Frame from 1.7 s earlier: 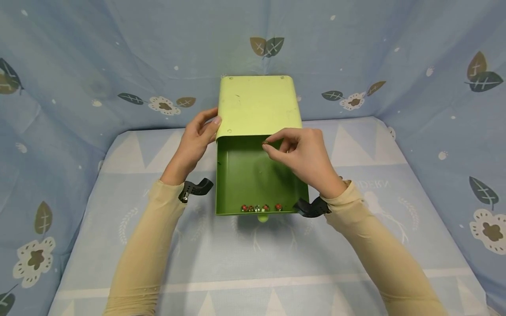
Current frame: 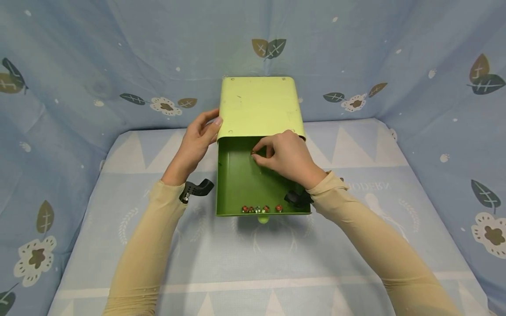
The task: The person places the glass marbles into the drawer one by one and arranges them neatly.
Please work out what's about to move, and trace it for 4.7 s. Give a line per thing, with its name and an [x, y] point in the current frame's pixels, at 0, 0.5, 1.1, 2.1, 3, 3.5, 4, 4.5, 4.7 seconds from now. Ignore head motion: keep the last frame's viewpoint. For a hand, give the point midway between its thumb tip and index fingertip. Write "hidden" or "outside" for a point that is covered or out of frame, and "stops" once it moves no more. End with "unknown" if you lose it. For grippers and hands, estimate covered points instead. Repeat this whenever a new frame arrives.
right hand: [252, 155] [253, 155] [254, 154] [277, 145] [318, 153] [325, 163] [335, 166] [341, 172] [342, 174]

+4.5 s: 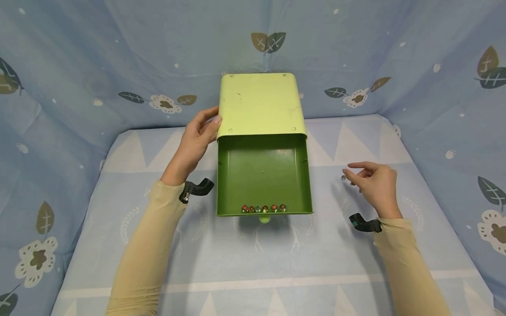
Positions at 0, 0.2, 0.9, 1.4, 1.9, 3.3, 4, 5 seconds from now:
clear greenish glass marble: [343, 178] [343, 178] [345, 178] [345, 178] [344, 174] [331, 169] [314, 174] [280, 160]
right hand: [344, 169] [345, 171] [345, 179] [344, 180] [341, 175] [326, 173] [310, 177] [275, 161]

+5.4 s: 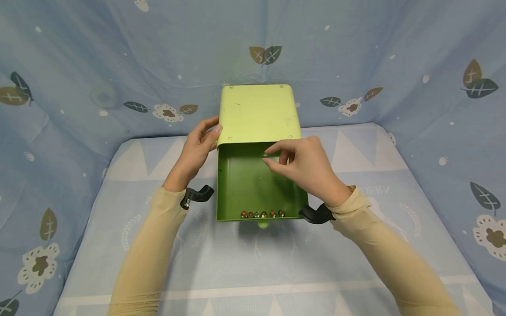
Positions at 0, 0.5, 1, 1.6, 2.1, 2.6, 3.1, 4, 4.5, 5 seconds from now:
clear greenish glass marble: [265, 155] [258, 153] [250, 155] [245, 160] [245, 160] [247, 162] [246, 163] [236, 214] stops
right hand: [263, 158] [257, 156] [249, 158] [244, 161] [244, 162] [245, 163] [245, 165] [255, 158] [269, 155] [283, 185]

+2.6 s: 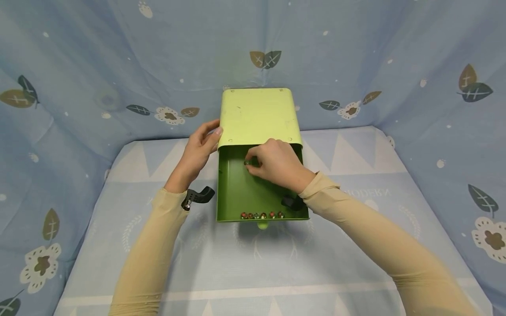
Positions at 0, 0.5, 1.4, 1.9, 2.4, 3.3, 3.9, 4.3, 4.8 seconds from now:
clear greenish glass marble: [247, 163] [246, 164] [235, 213] stops
right hand: [245, 165] [245, 166] [255, 159] [269, 157] [282, 186] [285, 235] [264, 245] [259, 238] [259, 237]

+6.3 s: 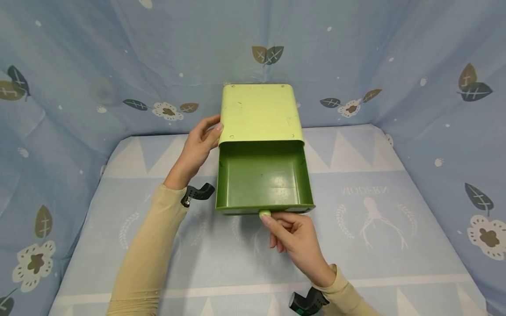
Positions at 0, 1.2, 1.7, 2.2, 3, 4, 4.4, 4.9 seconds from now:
green plastic drawer with round knob: [263, 178] [262, 159] [262, 155] [262, 153] stops
right hand: [261, 223] [259, 186] [257, 173] [257, 162] stops

